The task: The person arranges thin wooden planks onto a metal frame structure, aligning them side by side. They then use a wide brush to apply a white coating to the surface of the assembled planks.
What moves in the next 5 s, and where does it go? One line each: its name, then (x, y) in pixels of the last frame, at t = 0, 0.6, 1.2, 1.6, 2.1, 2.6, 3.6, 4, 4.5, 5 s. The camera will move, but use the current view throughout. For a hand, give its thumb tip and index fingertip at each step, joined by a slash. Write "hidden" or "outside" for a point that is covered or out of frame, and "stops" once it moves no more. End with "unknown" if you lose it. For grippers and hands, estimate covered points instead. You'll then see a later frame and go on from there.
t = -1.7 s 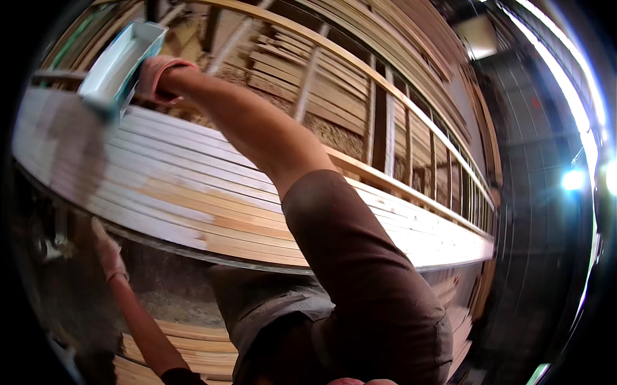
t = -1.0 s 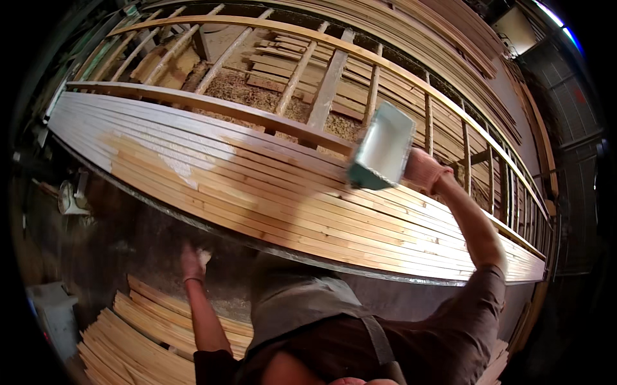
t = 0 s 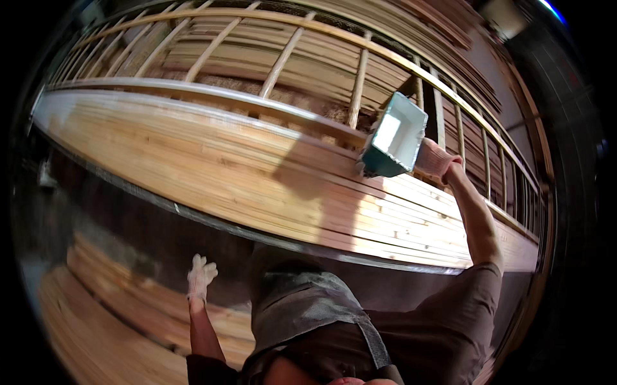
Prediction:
teal glue roller with box-shaped hopper: (394, 138) (462, 172) (505, 207) (523, 221) (531, 232) (534, 237) (535, 239) (531, 231) (530, 237) (540, 242)
left hand: (198, 261)/(203, 259) (332, 330)/(338, 335) (405, 346)/(404, 344) (457, 309)/(449, 308) (468, 320)/(467, 321) (485, 298)/(482, 300) (495, 299)/(491, 302) (488, 304)/(485, 305) (485, 307)/(487, 308) (495, 298)/(492, 301)
right hand: (409, 147)/(405, 145) (474, 185)/(473, 184) (509, 216)/(507, 213) (525, 228)/(525, 226) (531, 237)/(530, 235) (537, 243)/(536, 242) (537, 244)/(536, 242) (531, 234)/(530, 234) (531, 241)/(531, 241) (541, 248)/(540, 246)

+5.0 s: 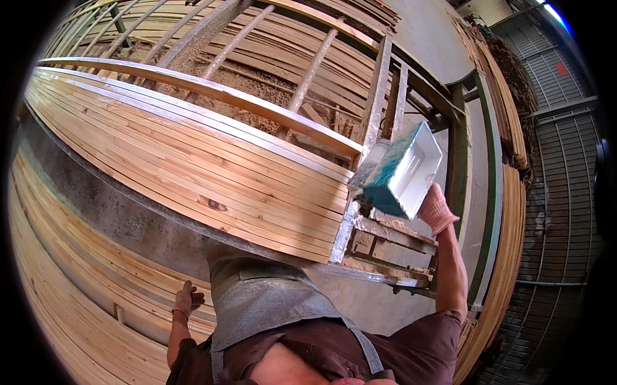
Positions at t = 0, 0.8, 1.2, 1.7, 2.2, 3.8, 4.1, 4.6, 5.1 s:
teal glue roller with box-shaped hopper: (401, 173) (343, 112) (385, 200) (150, 87) (290, 147) (378, 245) (359, 209) (404, 206) (383, 182)
left hand: (186, 280)/(196, 289) (176, 287)/(188, 293) (193, 290)/(201, 297) (165, 282)/(178, 286) (176, 291)/(185, 299) (199, 288)/(208, 293) (196, 290)/(205, 295) (204, 307)/(211, 316) (199, 319)/(210, 321)
right hand: (407, 196)/(406, 190) (362, 138)/(361, 136) (394, 219)/(393, 210) (188, 110)/(191, 107) (308, 172)/(311, 171) (392, 247)/(379, 241) (373, 234)/(371, 226) (402, 225)/(401, 214) (387, 208)/(381, 193)

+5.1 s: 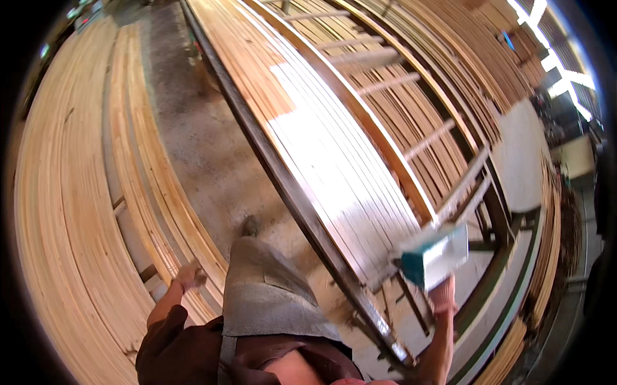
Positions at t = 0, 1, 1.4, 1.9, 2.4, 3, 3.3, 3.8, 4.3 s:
teal glue roller with box-shaped hopper: (434, 256) (405, 288) (418, 266) (361, 126) (266, 4) outside outside outside outside
left hand: (198, 261)/(203, 271) (207, 244)/(207, 256) (199, 266)/(196, 257) (173, 218)/(177, 232) (168, 84)/(172, 95) (150, 59)/(152, 67) (163, 20)/(165, 26) (145, 33)/(144, 39) outside
right hand: (426, 278)/(427, 264) (396, 303)/(401, 290) (409, 283)/(412, 274) (366, 147)/(364, 137) (262, 10)/(269, 7) outside outside outside outside

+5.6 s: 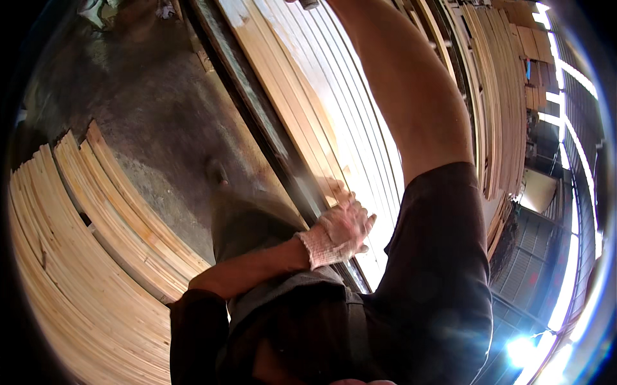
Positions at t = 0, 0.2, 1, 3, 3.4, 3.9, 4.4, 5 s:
teal glue roller with box-shaped hopper: (281, 45) (247, 17) (401, 249) (406, 341) (404, 350) (407, 347) (401, 354) (401, 353)
left hand: (365, 245)/(371, 211) (365, 237)/(368, 204) (385, 316)/(395, 300) (351, 352)/(347, 351) (360, 350)/(356, 348) (366, 350)/(364, 352) (369, 355)/(365, 355) (365, 356)/(361, 357)
right hand: outside (289, 19)/(301, 28) (393, 261)/(393, 259) (404, 343)/(403, 341) (403, 354)/(403, 352) (403, 349)/(404, 349) (400, 358)/(400, 356) (401, 356)/(401, 354)

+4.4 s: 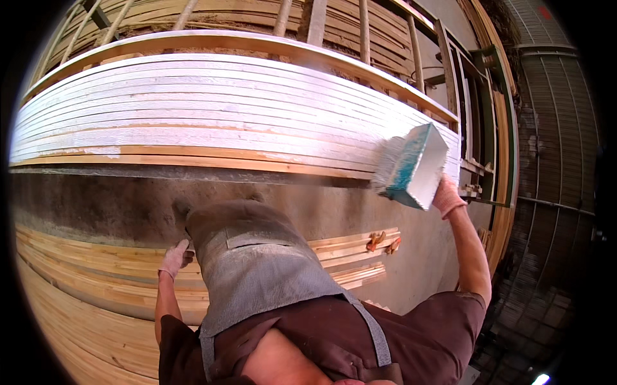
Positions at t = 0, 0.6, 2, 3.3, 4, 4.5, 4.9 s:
teal glue roller with box-shaped hopper: (414, 167) (344, 153) (387, 150) (215, 73) (136, 64) hidden (83, 65)
left hand: (186, 241)/(189, 248) (179, 254)/(187, 259) (131, 242)/(139, 250) (120, 242)/(127, 242) (138, 270)/(150, 275) (75, 232)/(84, 232) (79, 242)/(85, 250)
right hand: (421, 183)/(420, 176) (366, 166)/(362, 159) (368, 198)/(374, 167) (214, 104)/(219, 99) (144, 83)/(141, 74) unknown

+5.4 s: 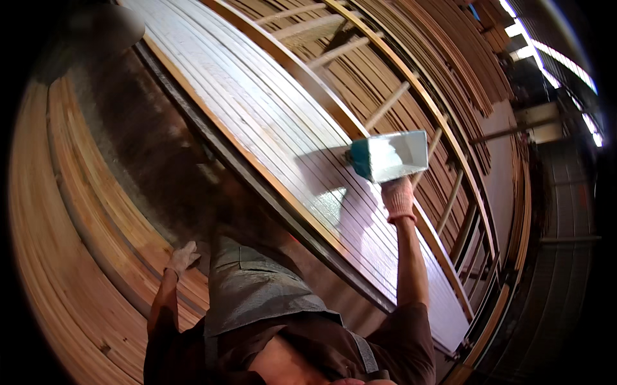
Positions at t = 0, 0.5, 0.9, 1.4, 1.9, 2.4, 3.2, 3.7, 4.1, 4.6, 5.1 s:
teal glue roller with box-shaped hopper: (389, 157) (409, 205) (392, 194) (301, 68) (428, 257) (366, 229) (202, 91) (398, 295) (302, 130) (158, 7) outside
left hand: (191, 242)/(194, 247) (177, 252)/(179, 262) (190, 263)/(188, 272) (161, 244)/(161, 255) (187, 247)/(193, 257) (171, 255)/(173, 266) (130, 204)/(136, 212) (164, 209)/(165, 219) (127, 208)/(133, 218) (91, 152)/(90, 159) (77, 141)/(82, 152)
right hand: (385, 184)/(384, 173) (405, 230)/(406, 222) (387, 217)/(387, 211) (311, 97)/(316, 97) (420, 276)/(420, 268) (367, 259)/(369, 249) (219, 129)/(229, 128) (388, 307)/(394, 300) (305, 163)/(309, 159) (159, 20)/(165, 20) outside

